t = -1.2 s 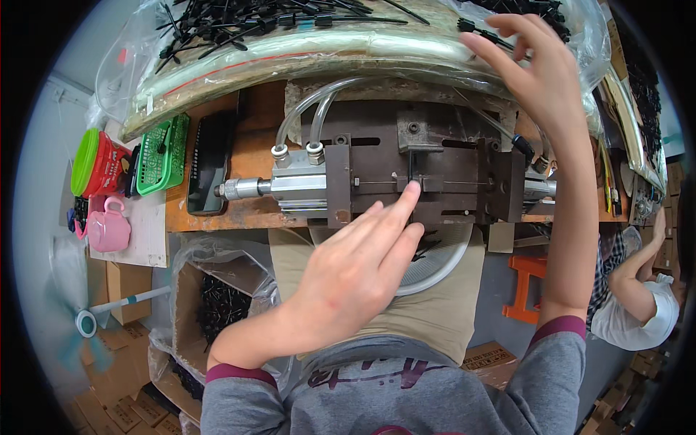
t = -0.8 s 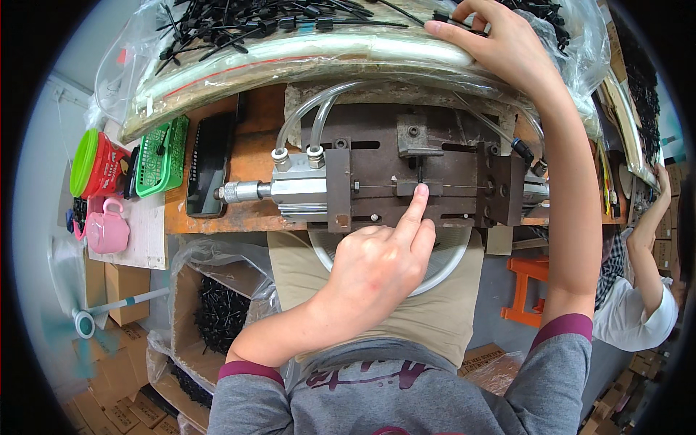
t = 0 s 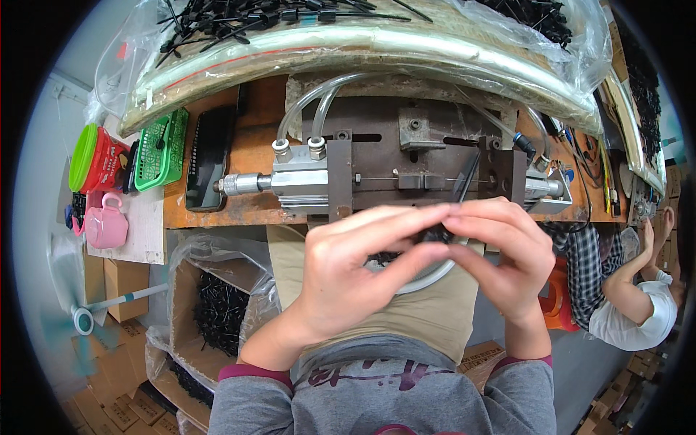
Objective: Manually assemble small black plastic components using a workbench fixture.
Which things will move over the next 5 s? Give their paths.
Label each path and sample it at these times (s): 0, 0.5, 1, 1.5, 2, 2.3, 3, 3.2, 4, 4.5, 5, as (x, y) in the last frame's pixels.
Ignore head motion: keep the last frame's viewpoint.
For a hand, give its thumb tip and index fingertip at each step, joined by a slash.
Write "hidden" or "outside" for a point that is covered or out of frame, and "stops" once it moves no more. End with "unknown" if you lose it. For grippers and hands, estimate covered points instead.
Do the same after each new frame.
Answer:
black plastic stem with cap: (461, 189) (423, 198) (417, 195) hidden hidden hidden hidden hidden hidden hidden hidden
black plastic stem with cap: (456, 194) (402, 200) (379, 197) (428, 186) (424, 177) (421, 165) hidden hidden hidden hidden hidden
black plastic stem with cap: hidden hidden hidden hidden hidden hidden (470, 136) (445, 164) (423, 185) (420, 177) (422, 179)
black plastic stem with cap: hidden hidden hidden hidden hidden hidden (477, 143) (502, 178) (454, 206) (523, 203) (503, 198)
left hand: (429, 253)/(442, 208) (405, 265)/(397, 228) (388, 262)/(380, 226) (422, 262)/(424, 243) (422, 245)/(421, 229) (417, 238)/(418, 222) (435, 206)/(459, 167) (428, 237)/(441, 207) (450, 249)/(456, 219) (416, 254)/(423, 230) (431, 249)/(440, 219)
right hand: (444, 247)/(450, 221) (433, 248)/(424, 228) (428, 216)/(418, 172) (242, 28)/outside (398, 8)/outside outside (451, 155)/(424, 138) (484, 181)/(457, 156) (468, 226)/(462, 188) (528, 208)/(493, 216) (494, 200)/(485, 197)

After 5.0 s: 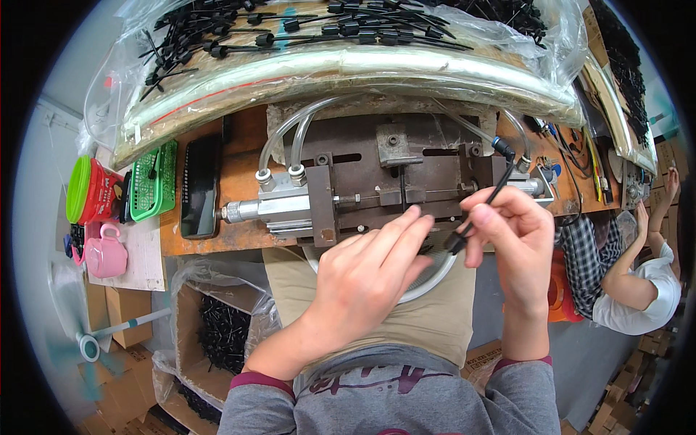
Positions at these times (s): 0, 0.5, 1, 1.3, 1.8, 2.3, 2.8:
black plastic stem with cap: (483, 206) (401, 196) (390, 183) (389, 180) hidden hidden hidden
bunch of black plastic stems: hidden hidden (367, 26) (366, 7) (387, 17) outside (392, 29)
left hand: (418, 261)/(423, 231) (402, 268)/(406, 250) (396, 246)/(396, 232) (391, 245)/(391, 230) (403, 310)/(405, 295) (394, 309)/(394, 297) (393, 309)/(395, 297)
right hand: (474, 208)/(465, 206) (431, 19)/outside (398, 31)/(389, 25) (398, 18)/(386, 10) (415, 27)/(403, 17) (421, 3)/outside (412, 27)/(402, 13)

